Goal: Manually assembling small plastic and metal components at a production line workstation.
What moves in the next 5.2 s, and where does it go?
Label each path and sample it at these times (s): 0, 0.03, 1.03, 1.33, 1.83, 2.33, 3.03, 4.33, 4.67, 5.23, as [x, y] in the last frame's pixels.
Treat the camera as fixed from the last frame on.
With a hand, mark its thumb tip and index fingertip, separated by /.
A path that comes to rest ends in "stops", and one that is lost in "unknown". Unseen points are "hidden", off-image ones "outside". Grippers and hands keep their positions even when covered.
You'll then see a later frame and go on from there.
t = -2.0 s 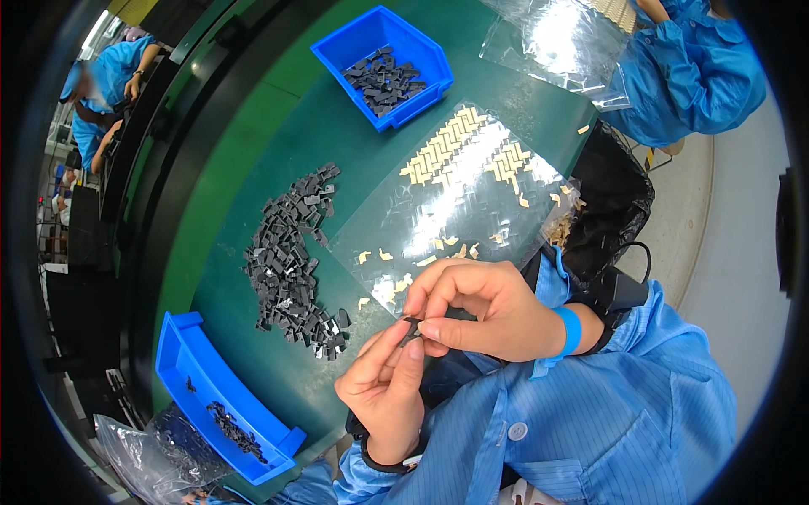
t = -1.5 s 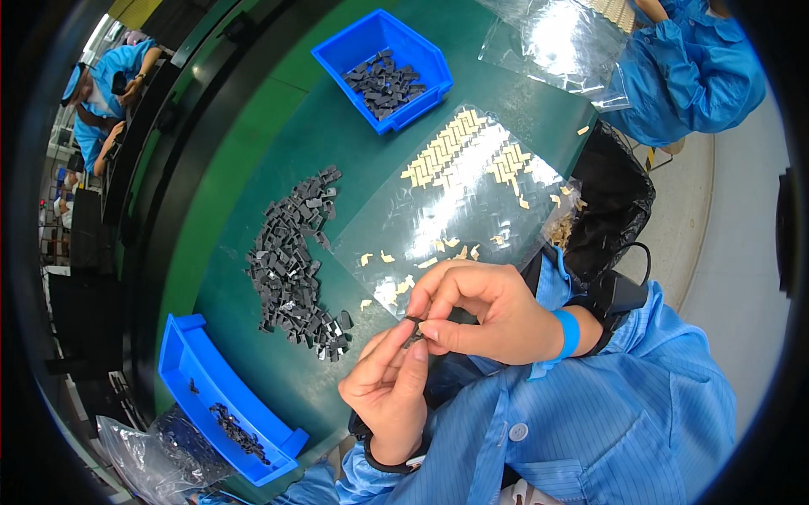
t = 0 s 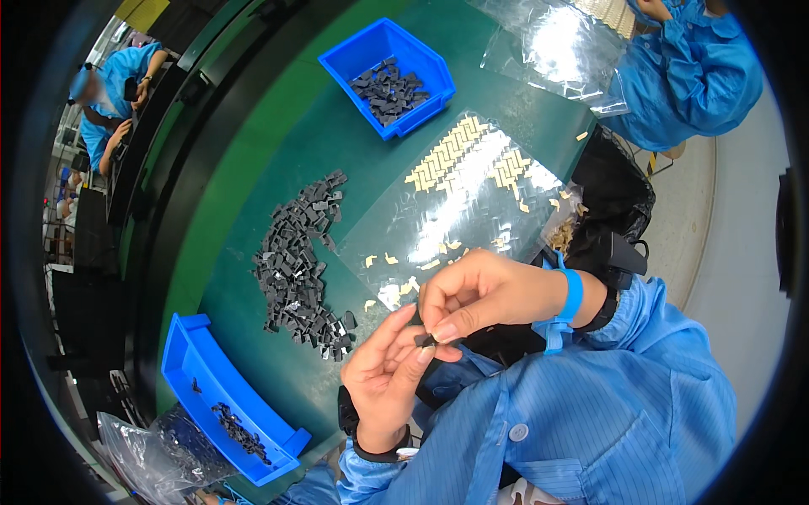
small black plastic housing: [425, 341] [425, 341] [407, 351] [199, 432] hidden hidden hidden hidden hidden hidden
left hand: [427, 351]/[406, 302] [429, 353]/[407, 302] [378, 371]/[377, 352] [208, 441]/[199, 435] [463, 255]/[452, 199] [490, 196]/[483, 147] [492, 223]/[479, 192] [421, 342]/[425, 332] [430, 345]/[438, 340] [409, 347]/[420, 340]
right hand: [440, 338]/[438, 335] [440, 340]/[440, 337] [443, 341]/[457, 312] [512, 173]/[521, 166] [510, 195]/[501, 174] [505, 193]/[498, 174] [514, 192]/[520, 182] [435, 345]/[441, 330] [445, 343]/[451, 332] [447, 280]/[447, 271]

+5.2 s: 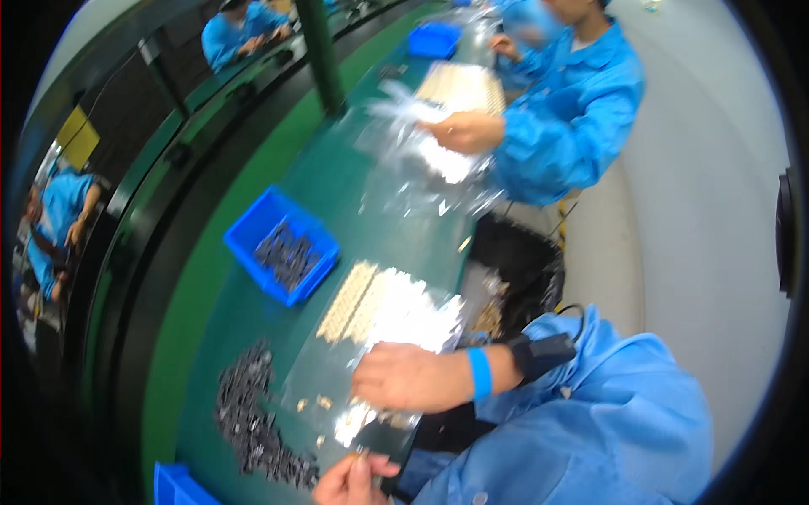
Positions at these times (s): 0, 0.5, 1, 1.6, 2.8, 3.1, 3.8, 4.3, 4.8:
small black adhesive flex strip: [362, 451] [355, 434] [334, 439] [344, 435] [348, 447] [350, 439] [343, 410] [355, 400] hidden
left hand: [361, 458]/[369, 451] [361, 440]/[367, 429] [330, 449]/[334, 443] [334, 444]/[334, 433] [356, 453]/[358, 455] [357, 443]/[355, 444] [305, 462]/[280, 454] [285, 459]/[272, 457] [294, 468]/[280, 461]
right hand: [377, 401]/[375, 395] [373, 432]/[368, 424] [357, 448]/[359, 443] [359, 446]/[361, 439] [357, 443]/[358, 438] [358, 434]/[359, 428] [352, 404]/[356, 401] [369, 398]/[374, 396] [503, 136]/[542, 134]

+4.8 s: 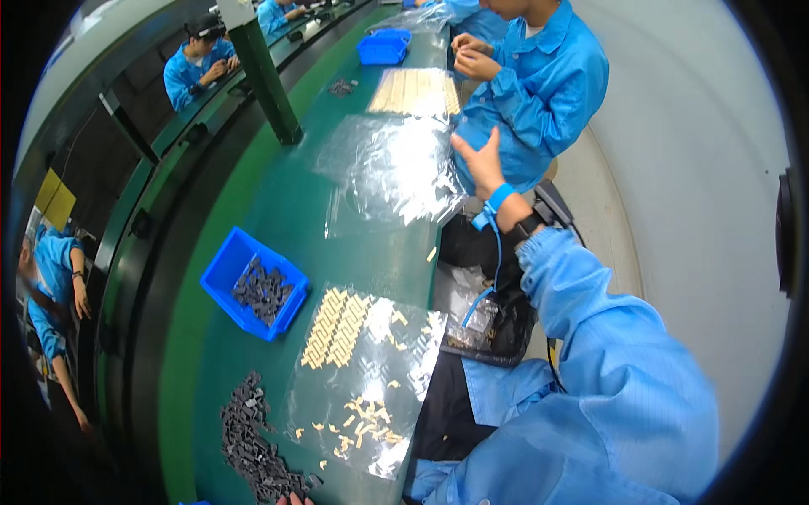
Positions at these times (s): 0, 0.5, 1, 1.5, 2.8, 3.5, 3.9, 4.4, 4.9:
small black plastic housing: hidden hidden hidden hidden hidden [335, 503] [343, 485] [337, 479] [344, 481]
small black adhesive flex strip: hidden hidden hidden hidden hidden [293, 488] [294, 468] [325, 472] [338, 475]
clear plastic bag: [398, 167] [415, 170] [443, 157] [501, 244] [480, 299] stops
left hand: [308, 502]/[293, 497] [294, 502]/[285, 498] [288, 503]/[280, 498] [290, 501]/[280, 497] [289, 501]/[280, 497] outside/[331, 501] [340, 497]/[338, 475] [339, 496]/[323, 477] [357, 490]/[334, 476]
right hand: [449, 140]/[491, 129] [465, 158]/[495, 119] [504, 150]/[534, 111] [546, 217]/[548, 166] [519, 241]/[531, 209] outside/[301, 488] [349, 492]/[297, 468] [352, 479]/[333, 468] [351, 476]/[346, 476]

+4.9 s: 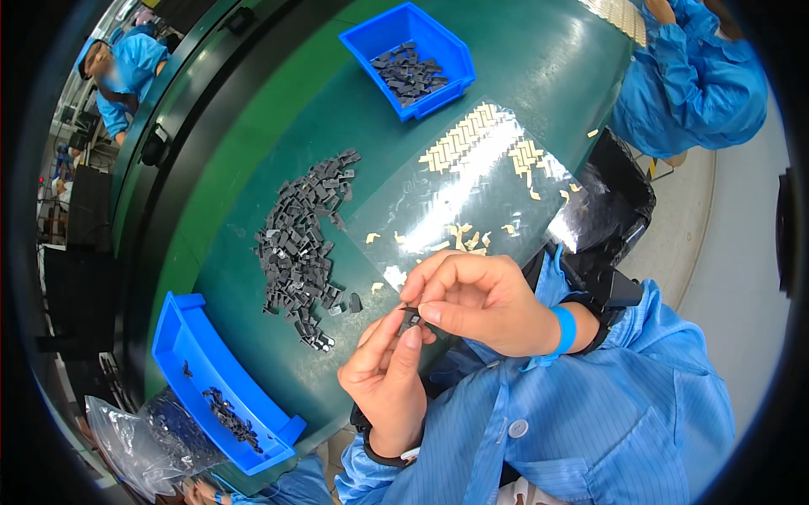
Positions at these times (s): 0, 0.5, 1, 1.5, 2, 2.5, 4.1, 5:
left hand: [412, 336]/[396, 308] [419, 337]/[401, 309] [414, 335]/[403, 310] [408, 335]/[402, 312] [412, 338]/[411, 317] [416, 339]/[407, 316] [281, 420]/[287, 413] [483, 237]/[473, 182]
right hand: [428, 315]/[424, 311] [429, 314]/[427, 313] [429, 319]/[428, 313] [430, 322]/[427, 315] [430, 322]/[434, 314] [429, 315]/[434, 295] [509, 261]/[521, 238] [513, 200]/[513, 180]

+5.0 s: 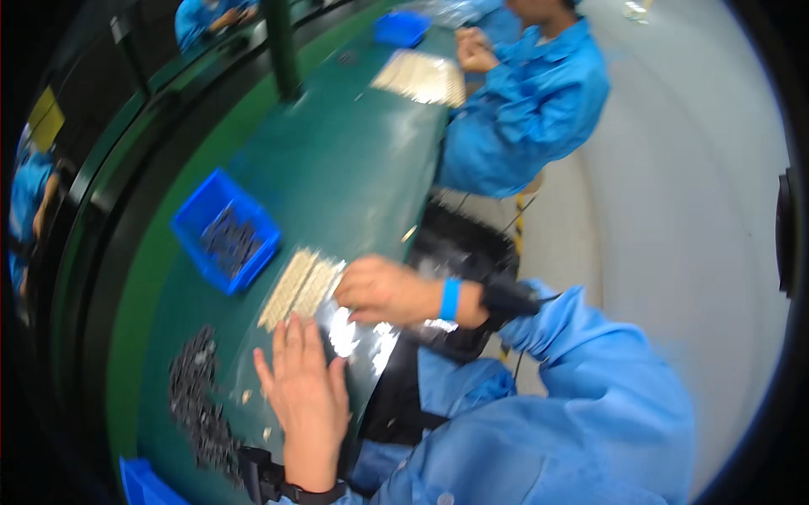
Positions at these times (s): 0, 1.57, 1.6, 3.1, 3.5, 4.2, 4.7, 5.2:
small black adhesive flex strip: hidden hidden hidden [347, 455] [327, 450] [304, 442] stops
left hand: [335, 366]/[307, 327] [334, 323]/[322, 299] [334, 323]/[322, 299] [335, 466]/[354, 455] [332, 454]/[332, 442] [304, 450]/[313, 440] [306, 445]/[308, 434] [312, 448]/[306, 438]
right hand: [356, 322]/[348, 307] [348, 299]/[343, 295] [347, 300]/[342, 295] [367, 456]/[352, 454] [340, 452]/[324, 444] [322, 406]/[310, 401] [322, 439]/[315, 433] [317, 445]/[312, 438]

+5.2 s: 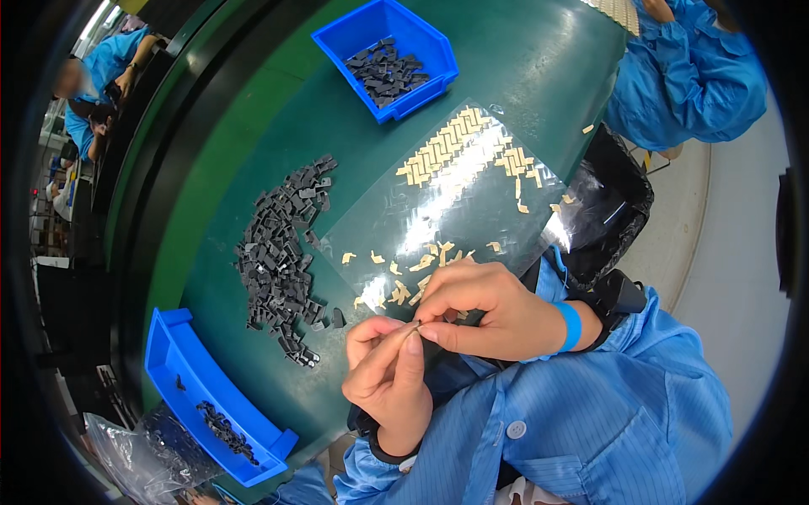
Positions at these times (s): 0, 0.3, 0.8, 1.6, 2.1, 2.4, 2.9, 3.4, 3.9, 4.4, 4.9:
small black plastic housing: [338, 317] [338, 317] [338, 317] [338, 317] [335, 335] [414, 361] [444, 338] [432, 315] [431, 320] [430, 324] [435, 327]
small black adhesive flex strip: [415, 326] [383, 333] [409, 337] [420, 258] [415, 286] [419, 395] [417, 276] [430, 300] [427, 307] [426, 311] [431, 316]
left hand: [416, 338]/[414, 323] [387, 344]/[389, 330] [393, 362]/[415, 354] [351, 331]/[331, 315] [348, 339]/[325, 314] [387, 356]/[400, 337] [436, 359]/[428, 323] [417, 338]/[413, 308] [426, 339]/[411, 310] [426, 342]/[413, 313] [427, 345]/[422, 315]
right hand: [429, 336]/[424, 325] [441, 301]/[443, 294] [426, 328]/[427, 321] [439, 262]/[445, 260] [435, 307]/[426, 287] [443, 378]/[428, 377] [452, 351]/[428, 277] [458, 318]/[456, 305] [451, 320]/[452, 315] [448, 325]/[452, 319] [448, 331]/[454, 323]

